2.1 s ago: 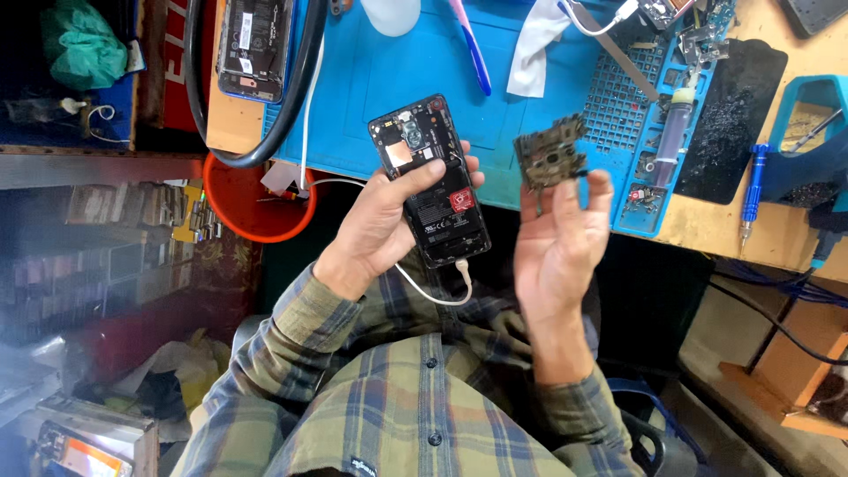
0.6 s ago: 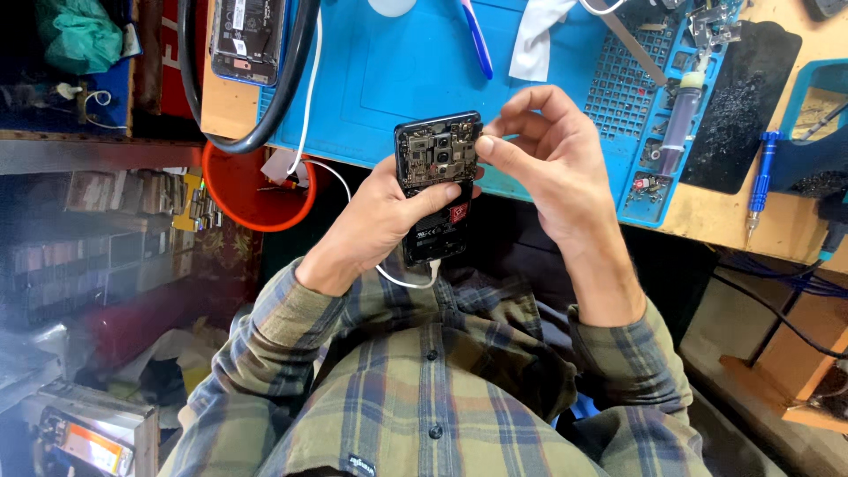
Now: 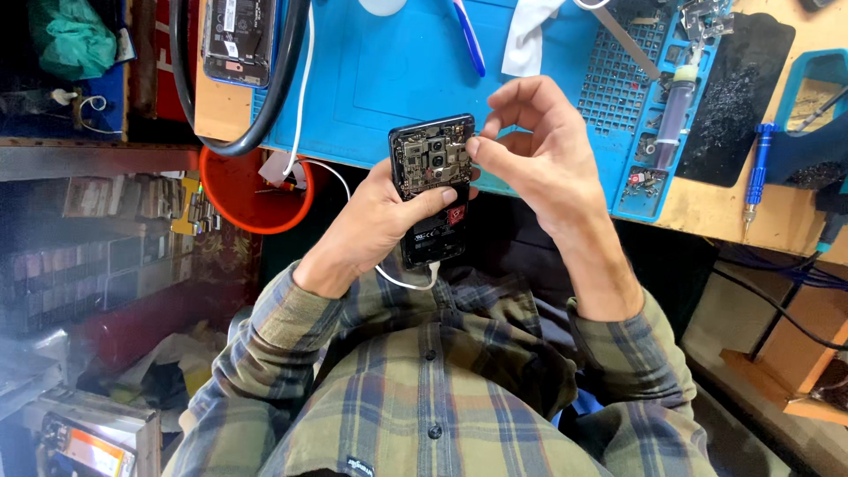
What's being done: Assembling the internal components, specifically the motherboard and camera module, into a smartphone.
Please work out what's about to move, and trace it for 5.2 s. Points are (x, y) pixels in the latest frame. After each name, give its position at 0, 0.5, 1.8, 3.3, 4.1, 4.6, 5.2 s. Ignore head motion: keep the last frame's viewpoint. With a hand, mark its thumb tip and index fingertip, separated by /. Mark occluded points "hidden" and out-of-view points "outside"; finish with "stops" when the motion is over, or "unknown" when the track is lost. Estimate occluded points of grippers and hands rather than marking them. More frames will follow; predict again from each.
black smartphone with open back: (433, 192) (432, 194) (428, 194) (421, 204) (429, 211) (432, 208) (422, 203)
motherboard with camera module: (436, 155) (432, 150) (427, 159) (412, 165) (429, 167) (436, 171) (421, 165)
white charging cable: (380, 272) (380, 275) (373, 274) (360, 280) (367, 287) stops
left hand: (459, 191)/(470, 154) (443, 170)/(467, 149) (454, 194)/(469, 149) (453, 199)/(457, 167) (454, 206)/(471, 172) (454, 208)/(445, 131) (448, 200)/(460, 174)
right hand: (465, 142)/(491, 110) (468, 144)/(484, 118) (464, 145)/(494, 104) (438, 187)/(412, 158) (490, 144)/(490, 89) (474, 150)/(462, 148) (470, 196)/(494, 178)

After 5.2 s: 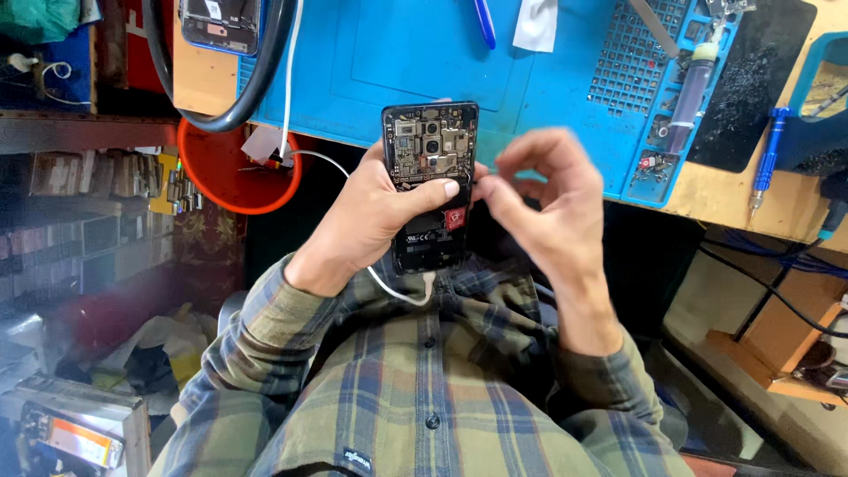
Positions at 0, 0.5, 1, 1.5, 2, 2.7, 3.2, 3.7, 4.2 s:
black smartphone with open back: (431, 188) (435, 186) (427, 184) (435, 197) (436, 195) (444, 196) (459, 193) (457, 188) (460, 185)
motherboard with camera module: (431, 146) (439, 155) (427, 146) (438, 156) (439, 152) (450, 151) (465, 153) (459, 142) (464, 144)
white charging cable: (372, 273) (329, 229) (376, 272) (373, 277) (373, 278) (377, 275) (389, 273) stops
left hand: (460, 185)/(471, 157) (452, 181)/(444, 99) (454, 180)/(439, 97) (463, 193)/(450, 104) (459, 198)/(459, 147) (437, 146)/(438, 171) (444, 159)/(447, 165) (438, 149)/(440, 165) (446, 148)/(448, 164)
right hand: (481, 180)/(509, 162) (463, 172)/(488, 138) (470, 172)/(479, 137) (460, 159)/(457, 129) (459, 144)/(457, 143) (470, 197)/(475, 146) (476, 173)/(482, 141) (463, 180)/(475, 141) (465, 164)/(476, 141)

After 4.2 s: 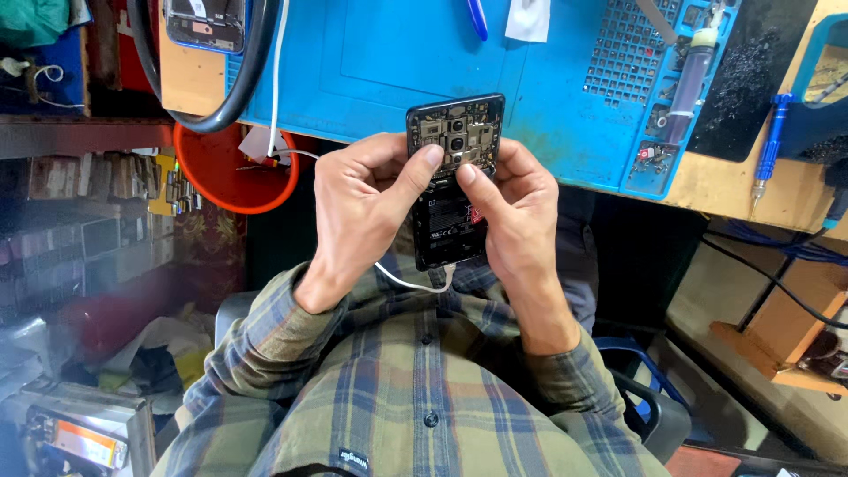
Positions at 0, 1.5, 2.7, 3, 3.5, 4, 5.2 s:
black smartphone with open back: (453, 183) (455, 177) (463, 188) (467, 193) (472, 195) (482, 203) (440, 196)
motherboard with camera module: (456, 140) (461, 136) (469, 148) (473, 160) (480, 168) (484, 199) (437, 138)
white charging cable: (380, 268) (383, 260) (384, 263) (390, 257) (324, 158) (313, 164) (376, 262)
left hand: (437, 145)/(440, 161) (433, 143)/(443, 140) (446, 195)/(437, 154) (442, 201)/(437, 173) (447, 214)/(446, 184) (448, 218)/(441, 208) (437, 174)/(446, 146)
right hand: (458, 160)/(469, 137) (445, 172)/(459, 134) (464, 186)/(473, 155) (468, 200)/(480, 165) (458, 201)/(475, 160) (464, 214)/(476, 196) (507, 184)/(465, 149)

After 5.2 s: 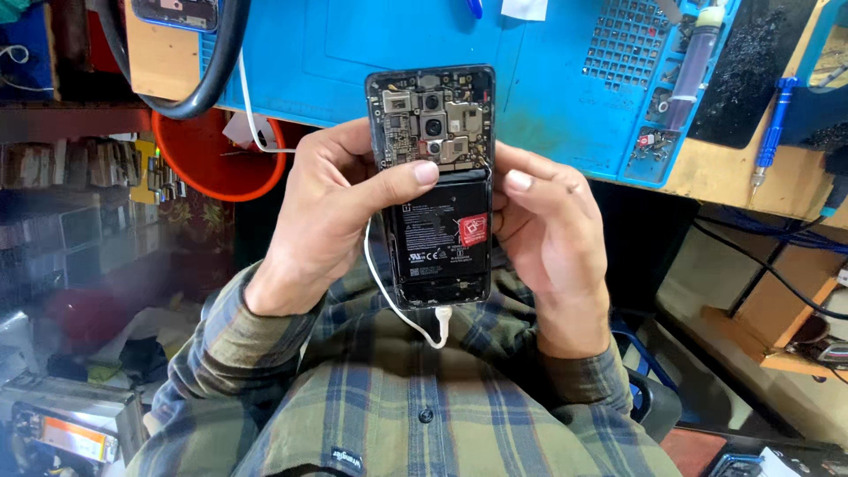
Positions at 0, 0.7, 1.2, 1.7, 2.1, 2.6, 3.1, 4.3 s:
white charging cable: (370, 262) (378, 265) (384, 261) (387, 262) (391, 263) (387, 262) (385, 262) (372, 265)
left hand: (434, 167)/(442, 137) (440, 185)/(441, 148) (439, 186)/(439, 153) (440, 188)/(440, 155) (440, 187)/(437, 160) (439, 188)/(438, 154) (438, 183)/(436, 146) (432, 180)/(445, 146)
right hand: (507, 177)/(462, 138) (497, 178)/(477, 142) (494, 185)/(472, 148) (490, 187)/(479, 145) (492, 182)/(474, 144) (492, 184)/(464, 157) (503, 170)/(511, 162) (478, 179)/(477, 173)

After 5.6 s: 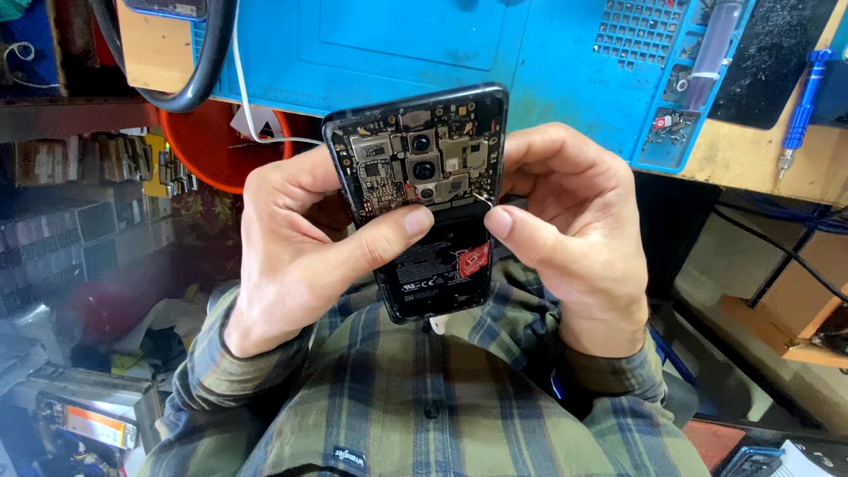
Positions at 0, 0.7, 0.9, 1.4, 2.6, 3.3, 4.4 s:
black smartphone with open back: (427, 209) (428, 208) (428, 207) (430, 205) (428, 203) (435, 203) (432, 120)
motherboard with camera module: (423, 162) (423, 162) (424, 162) (426, 162) (424, 157) (435, 165) (425, 70)
white charging cable: (294, 139) (297, 141) (298, 141) (298, 139) (297, 141) (306, 139) (358, 226)
left hand: (425, 213)/(424, 175) (425, 215)/(426, 175) (429, 215)/(427, 171) (429, 213)/(425, 166) (427, 210)/(424, 169) (436, 213)/(430, 185) (439, 97)/(426, 92)
right hand: (488, 213)/(492, 160) (497, 212)/(492, 170) (494, 207)/(495, 172) (491, 196)/(492, 162) (520, 191)/(480, 150) (477, 186)/(490, 153) (460, 82)/(461, 82)

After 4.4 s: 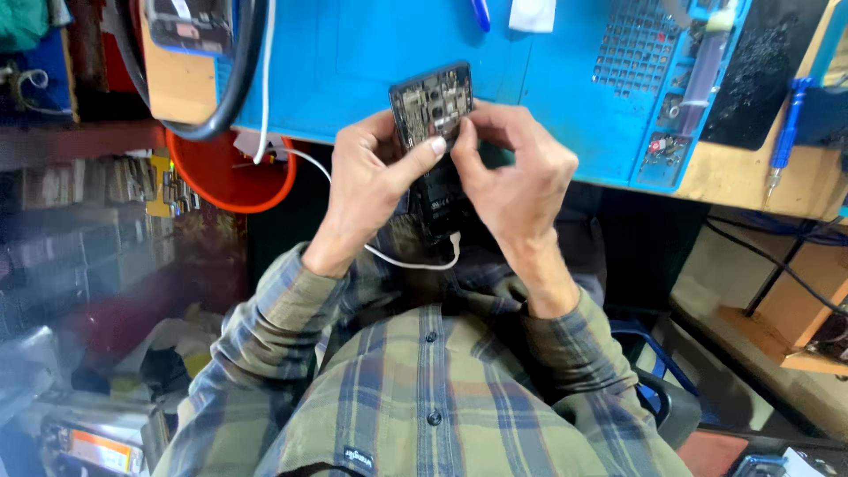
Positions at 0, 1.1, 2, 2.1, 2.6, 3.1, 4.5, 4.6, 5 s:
right hand: (467, 118)/(467, 118) (463, 123)/(476, 103) (463, 124)/(474, 122) (463, 124)/(473, 122) (464, 124)/(475, 111) (461, 124)/(472, 118) (475, 119)/(491, 101) (471, 124)/(489, 104) (467, 140)/(476, 102)

